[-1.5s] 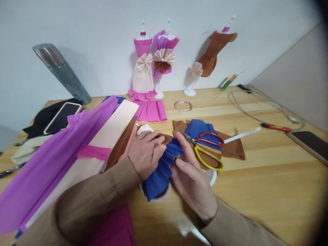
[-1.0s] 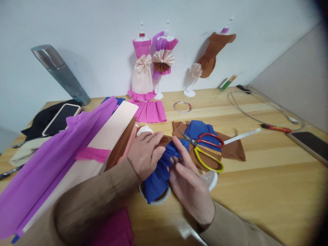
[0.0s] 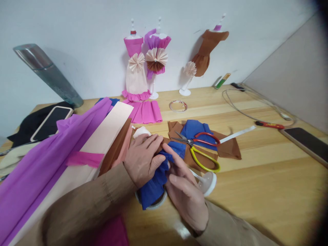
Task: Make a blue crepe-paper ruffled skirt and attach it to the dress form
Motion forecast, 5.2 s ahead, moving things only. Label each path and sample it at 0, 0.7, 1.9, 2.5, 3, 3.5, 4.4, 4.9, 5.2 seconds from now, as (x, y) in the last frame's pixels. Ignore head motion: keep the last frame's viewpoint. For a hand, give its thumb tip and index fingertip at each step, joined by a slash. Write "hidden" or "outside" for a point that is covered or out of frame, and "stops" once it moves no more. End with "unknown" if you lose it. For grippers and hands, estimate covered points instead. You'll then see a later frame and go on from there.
blue crepe-paper ruffled skirt: (157, 179) (158, 179) (161, 178) (162, 178) (164, 174) (172, 160) (173, 156) stops
left hand: (165, 156)/(164, 138) (165, 157)/(163, 137) (169, 160)/(165, 139) (169, 162)/(165, 139) (166, 161)/(162, 139) (162, 175)/(167, 149) (168, 165)/(167, 162) (167, 166)/(168, 168) (167, 166)/(168, 171)
right hand: (170, 173)/(166, 147) (171, 176)/(166, 151) (172, 176)/(166, 154) (170, 178)/(167, 155) (196, 211)/(184, 172) (181, 155)/(166, 135) (182, 147)/(168, 139) (180, 145)/(171, 141) (180, 145)/(168, 137)

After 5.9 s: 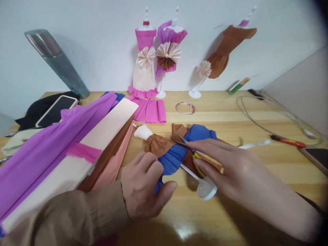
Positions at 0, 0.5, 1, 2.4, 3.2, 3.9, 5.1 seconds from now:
white dress form with brown paper skirt: (162, 145) (158, 147) (156, 146) (158, 151) (160, 150) (160, 150) (160, 154)
blue crepe-paper ruffled skirt: (170, 163) (155, 175) (152, 175) (165, 179) (163, 176) (167, 179) (165, 176)
left hand: (171, 179)/(163, 179) (142, 142)/(144, 146) (142, 148)/(144, 151) (148, 170)/(149, 171) (150, 169)/(146, 175) (151, 171)/(146, 175) (149, 159)/(143, 167)
right hand: (198, 154)/(185, 148) (184, 220)/(160, 199) (168, 191)/(170, 150) (166, 196)/(170, 161) (169, 205)/(157, 176) (173, 193)/(160, 173) (172, 191)/(161, 178)

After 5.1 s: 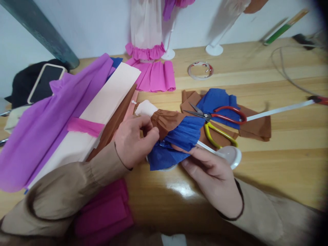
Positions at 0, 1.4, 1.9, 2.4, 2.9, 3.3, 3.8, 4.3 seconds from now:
blue crepe-paper ruffled skirt: (174, 145) (179, 153) (178, 152) (179, 152) (178, 154) (177, 151) stops
left hand: (155, 130)/(149, 138) (153, 147)/(148, 151) (159, 141)/(157, 142) (153, 138)/(149, 140) (157, 142)/(154, 144) (155, 139)/(152, 144) (152, 140)/(150, 143) (155, 144)/(152, 144)
right hand: (182, 159)/(171, 147) (190, 158)/(180, 147) (184, 158)/(178, 147) (184, 155)/(181, 145) (180, 158)/(176, 148) (174, 160)/(165, 148) (177, 156)/(171, 146) (178, 157)/(172, 149)

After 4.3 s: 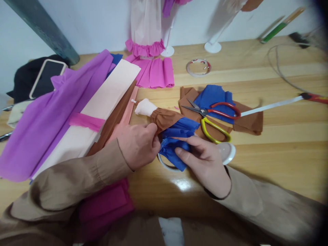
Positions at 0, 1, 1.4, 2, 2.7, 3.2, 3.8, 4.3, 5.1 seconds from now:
white dress form with brown paper skirt: (167, 120) (167, 119) (167, 119) (167, 119) (165, 120) (163, 120) (161, 124) (165, 116) (174, 99)
blue crepe-paper ruffled skirt: (175, 142) (175, 141) (176, 140) (173, 141) (173, 142) (176, 139) (175, 145) (179, 139) (189, 132)
white tape roll: (168, 158) (168, 158) (168, 158) (168, 158) (168, 158) (168, 158) (168, 158) (168, 158) (169, 146)
left hand: (154, 137)/(151, 137) (149, 130)/(147, 134) (149, 133)/(147, 135) (151, 137)/(150, 137) (153, 139)/(151, 140) (158, 142)/(151, 144) (135, 121)/(132, 129) (146, 146)/(140, 150) (174, 144)/(169, 124)
right hand: (175, 148)/(169, 141) (176, 147)/(167, 141) (178, 151)/(167, 151) (180, 162)/(160, 158) (176, 165)/(163, 162) (194, 158)/(187, 160) (200, 156)/(193, 154) (195, 135)/(191, 139) (191, 149)/(192, 154)

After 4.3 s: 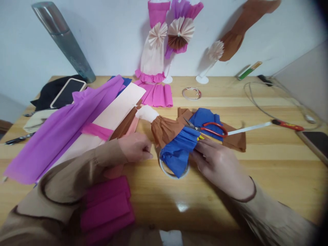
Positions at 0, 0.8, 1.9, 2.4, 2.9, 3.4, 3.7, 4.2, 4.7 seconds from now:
white dress form with brown paper skirt: (167, 131) (175, 118) (169, 131) (168, 131) (169, 131) (170, 130) (170, 129) (168, 128) (168, 127)
blue crepe-paper ruffled skirt: (179, 150) (187, 143) (179, 155) (179, 156) (181, 153) (178, 150) (182, 151) (180, 149) (177, 147)
white tape roll: (171, 165) (171, 155) (161, 169) (162, 169) (157, 169) (157, 164) (161, 169) (158, 166) (155, 161)
left hand: (150, 156)/(144, 159) (175, 154)/(170, 137) (177, 160)/(173, 159) (176, 158)/(169, 150) (174, 159)/(168, 152) (166, 151)/(165, 147) (170, 153)/(167, 148) (167, 152)/(166, 147) (163, 148)/(164, 143)
right hand: (192, 148)/(189, 152) (188, 157)/(190, 162) (177, 137)/(181, 139) (179, 138)/(178, 135) (184, 130)/(185, 134) (183, 126)/(187, 129) (182, 126)/(184, 126) (182, 124)/(184, 125) (183, 123)/(182, 124)

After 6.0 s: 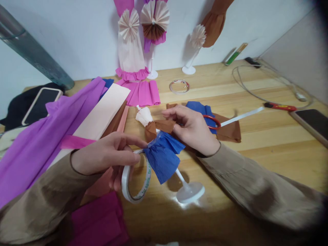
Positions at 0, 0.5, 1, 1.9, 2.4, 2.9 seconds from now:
blue crepe-paper ruffled skirt: (163, 155) (163, 156) (164, 154) (166, 165) (163, 156) (170, 152)
white tape roll: (136, 177) (137, 177) (136, 177) (145, 184) stops
scissors with red and yellow handles: (209, 122) (209, 122) (209, 122) (209, 122) (209, 122) (196, 130)
left hand: (144, 160)/(152, 149) (146, 160)/(153, 149) (145, 159)/(152, 149) (159, 169)/(158, 154) (158, 171)/(159, 151) (157, 172)/(160, 153)
right hand: (172, 125)/(161, 116) (165, 123)/(160, 121) (171, 120)/(162, 117) (160, 171)/(148, 147) (166, 157)/(149, 153) (206, 133)/(197, 129)

